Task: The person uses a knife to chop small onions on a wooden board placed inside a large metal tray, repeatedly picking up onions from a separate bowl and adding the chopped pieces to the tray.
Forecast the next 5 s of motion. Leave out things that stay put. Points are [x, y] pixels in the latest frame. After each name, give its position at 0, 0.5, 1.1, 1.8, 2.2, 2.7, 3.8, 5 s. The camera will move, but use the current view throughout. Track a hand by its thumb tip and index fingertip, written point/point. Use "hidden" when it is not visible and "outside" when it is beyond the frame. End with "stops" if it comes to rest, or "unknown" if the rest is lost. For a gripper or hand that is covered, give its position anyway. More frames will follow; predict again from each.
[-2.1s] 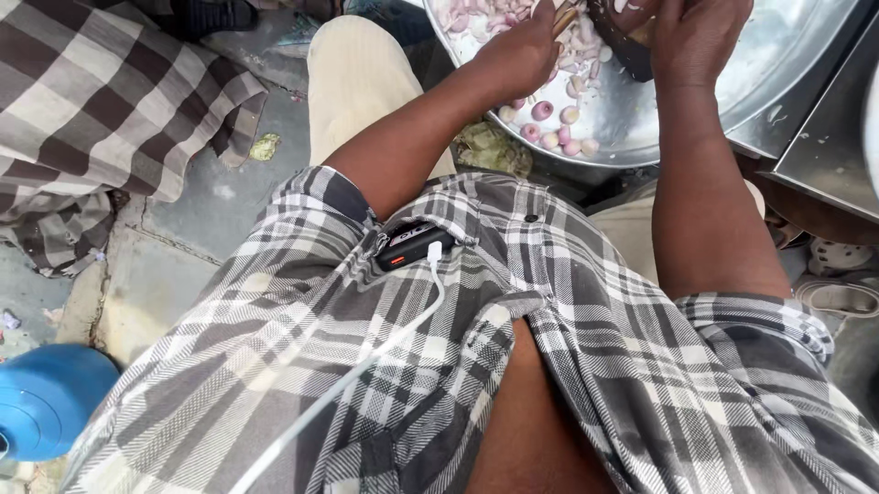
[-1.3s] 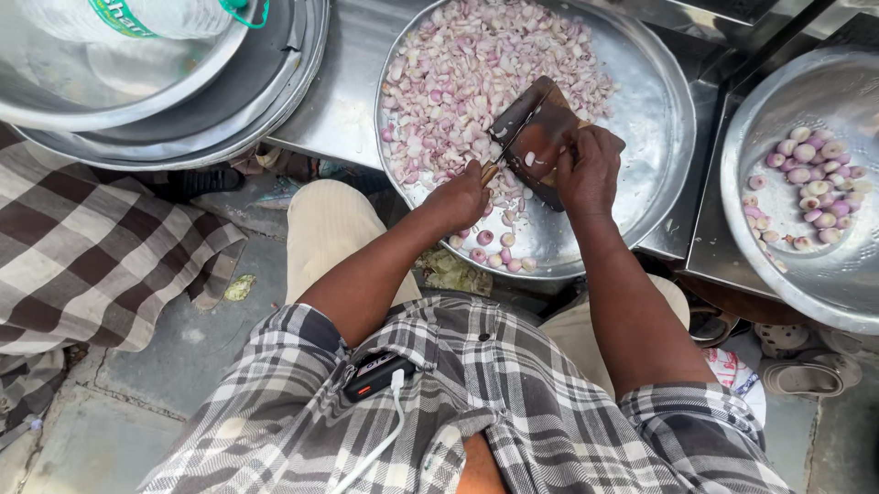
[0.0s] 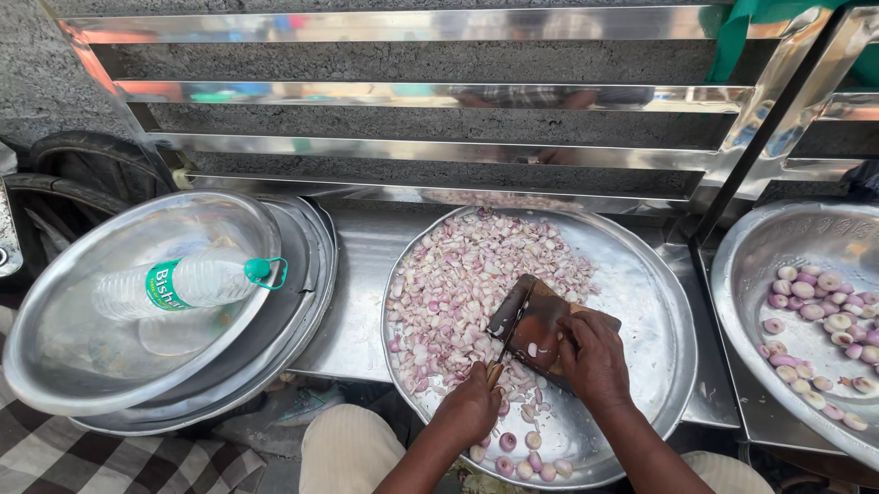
knife with wooden handle: [504, 346] [501, 343] [516, 354] [479, 337] [469, 338] [437, 321] [508, 339] [539, 328]
small peeled onion: hidden hidden hidden hidden hidden [493, 374] [560, 338] [548, 331]
left hand: [498, 390]/[482, 379] [497, 386]/[482, 374] [502, 402]/[487, 393] [470, 386]/[453, 381] [468, 385]/[453, 380] [449, 369]/[438, 368] [500, 390]/[485, 383] [533, 375]/[514, 373]
right hand: [563, 338]/[561, 320] [562, 331]/[560, 314] [567, 329]/[561, 312] [575, 336]/[570, 315] [568, 326]/[563, 309] [504, 382]/[494, 368] [562, 342]/[566, 332] [552, 332]/[550, 328]

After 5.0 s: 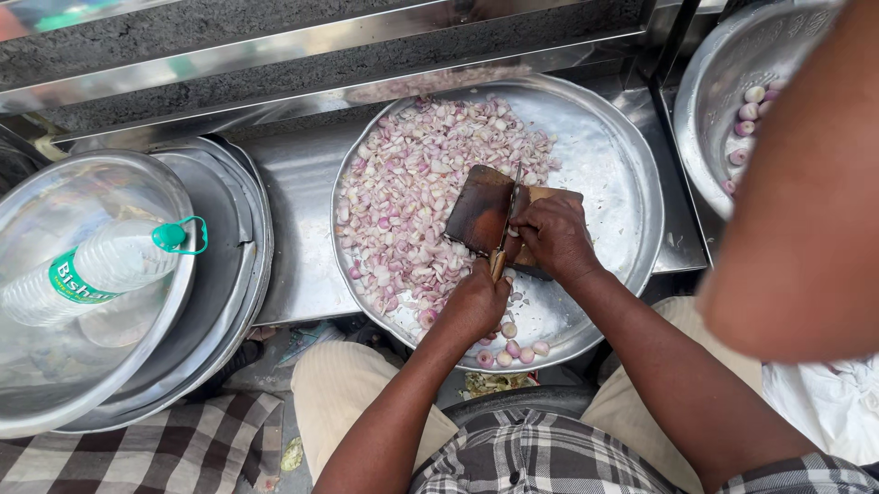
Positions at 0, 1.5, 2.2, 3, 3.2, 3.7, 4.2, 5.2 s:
knife with wooden handle: [505, 229] [505, 240] [509, 249] [507, 248] [511, 248] [483, 248] [452, 259] [474, 256]
small peeled onion: hidden hidden hidden hidden hidden hidden [513, 249] [505, 221]
left hand: [506, 280]/[487, 280] [508, 292]/[492, 290] [513, 299]/[499, 298] [504, 301]/[488, 296] [514, 303]/[497, 297] [486, 297]/[472, 296] [455, 313]/[442, 313] [475, 310]/[461, 306]
right hand: [520, 230]/[517, 226] [518, 226]/[515, 223] [523, 237]/[519, 233] [523, 241]/[519, 236] [524, 241]/[521, 236] [519, 237]/[516, 233] [519, 255]/[514, 240] [523, 248]/[521, 230]

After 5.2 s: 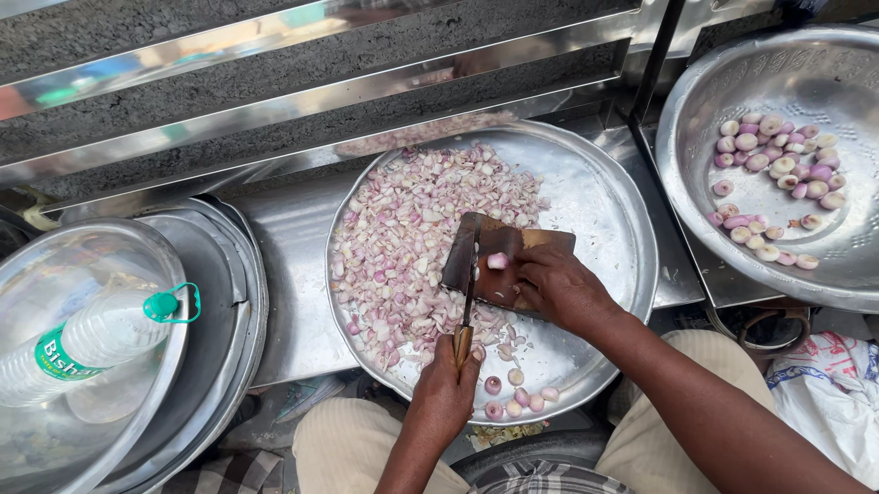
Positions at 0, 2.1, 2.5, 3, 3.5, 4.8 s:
knife with wooden handle: [470, 298] hidden [506, 288] [514, 296] [511, 300] [497, 267]
small peeled onion: [499, 261] [527, 268] [527, 258] [514, 273] [511, 274] [504, 258]
right hand: [519, 288]/[516, 269] [534, 276]/[526, 267] [535, 275]/[528, 273] [527, 283]/[522, 279] [525, 287]/[519, 280] [512, 260]/[508, 260]

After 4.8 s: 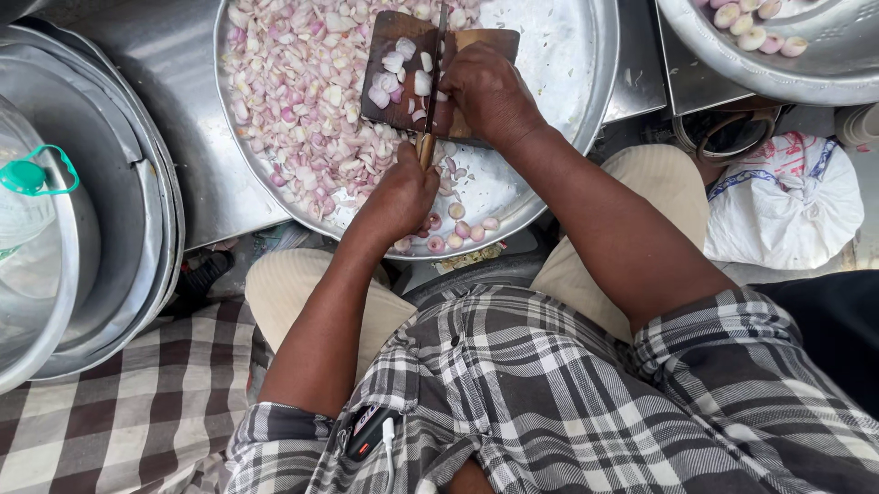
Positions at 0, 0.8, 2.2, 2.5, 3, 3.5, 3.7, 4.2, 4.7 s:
knife with wooden handle: [433, 99] [430, 119] [365, 117] [368, 129] [357, 133] [380, 147] [388, 163] [419, 115] [440, 91]
small peeled onion: hidden hidden hidden hidden [423, 186] [425, 174] [449, 101] [443, 87] [447, 101]
left hand: [435, 172]/[414, 165] [443, 186]/[429, 186] [391, 180]/[373, 181] [387, 199]/[366, 192] [379, 200]/[361, 195] [393, 212]/[377, 205] [395, 224]/[381, 219] [429, 186]/[415, 191] [440, 161]/[422, 161]
right hand: [450, 88]/[444, 88] [448, 104]/[440, 100] [464, 80]/[463, 63] [469, 75]/[453, 59] [436, 186]/[430, 172] [432, 186]/[424, 165] [450, 115]/[440, 89] [450, 105]/[449, 95] [449, 103]/[450, 97]

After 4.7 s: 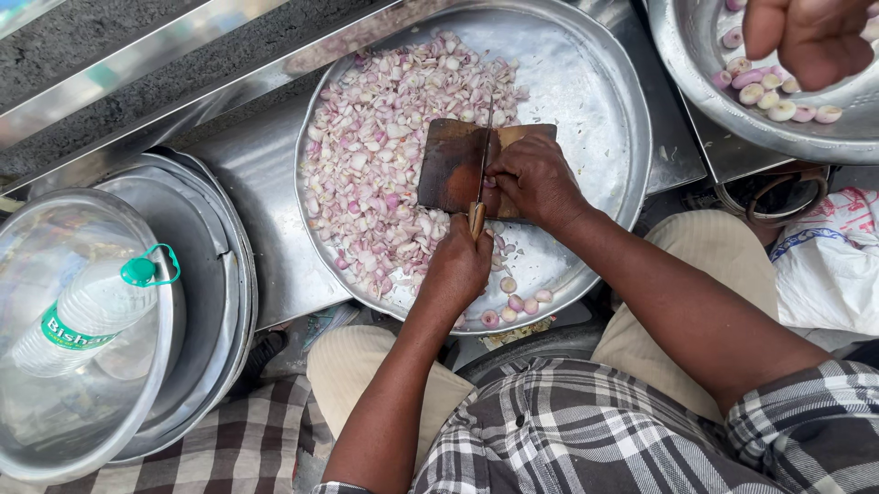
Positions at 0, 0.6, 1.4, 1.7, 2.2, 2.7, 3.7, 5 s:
knife with wooden handle: [483, 172] [488, 189] [493, 193] [483, 183] [489, 186] [462, 176] [482, 187] [425, 217]
left hand: [486, 232]/[469, 232] [494, 250]/[470, 245] [507, 252]/[491, 249] [499, 247]/[482, 245] [496, 253]/[469, 236] [480, 240]/[460, 235] [497, 251]/[479, 249] [453, 273]/[445, 270]
right hand: [492, 181]/[493, 177] [496, 181]/[494, 177] [502, 178]/[499, 173] [492, 173]/[491, 170] [495, 176]/[493, 172] [494, 176]/[487, 169] [496, 176]/[494, 175] [471, 172]/[453, 156]

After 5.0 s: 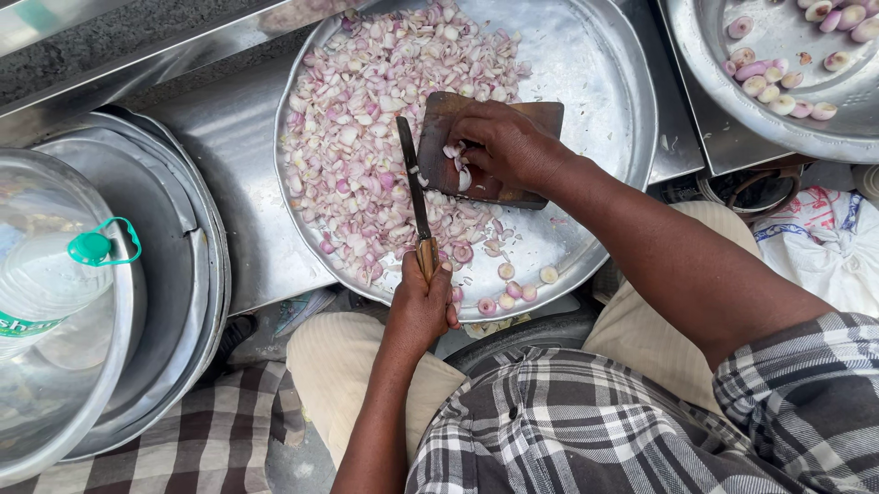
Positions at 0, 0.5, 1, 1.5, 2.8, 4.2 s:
small piece of onion skin: hidden hidden hidden hidden [572, 250] [764, 261]
right hand: [466, 158]/[448, 141] [468, 155]/[467, 140] [469, 157]/[444, 134] [475, 166]/[435, 147] [581, 253]/[585, 241] [761, 274]/[771, 265]

